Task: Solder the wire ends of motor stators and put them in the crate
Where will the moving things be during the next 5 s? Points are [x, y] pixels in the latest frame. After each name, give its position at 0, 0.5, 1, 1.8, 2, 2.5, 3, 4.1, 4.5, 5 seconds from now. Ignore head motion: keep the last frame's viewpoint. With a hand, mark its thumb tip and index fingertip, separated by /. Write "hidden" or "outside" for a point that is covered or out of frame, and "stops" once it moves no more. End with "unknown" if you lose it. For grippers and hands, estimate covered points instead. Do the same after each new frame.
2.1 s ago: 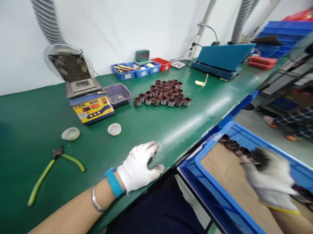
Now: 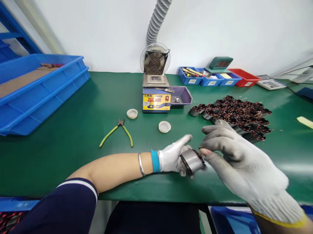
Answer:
copper-wound motor stator: [193, 162] [204, 157] [205, 161] [192, 150] [183, 148] [183, 147] [188, 152] [202, 174] [193, 162] [196, 166]
left hand: [190, 133]/[196, 151] [196, 136]/[202, 155] [211, 146]/[212, 159] [189, 139]/[194, 142] [179, 133]/[182, 137] [176, 134]/[181, 137] [183, 139]/[190, 141] [207, 155]/[208, 167] [197, 147]/[202, 156] [193, 133]/[189, 147]
right hand: [202, 147]/[201, 150] [207, 147]/[206, 150] [212, 146]/[216, 152] [204, 157]/[198, 160] [197, 169]/[193, 174] [200, 170]/[192, 174] [201, 156]/[197, 159] [213, 162]/[210, 166] unknown

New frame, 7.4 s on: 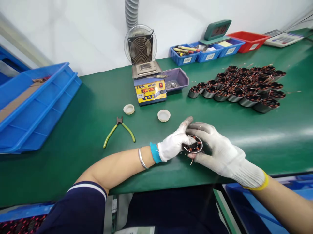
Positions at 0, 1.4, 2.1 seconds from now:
copper-wound motor stator: [193, 145] hidden [180, 108]
left hand: [194, 142]/[193, 119] [209, 183]/[216, 173] [213, 185]/[216, 171]

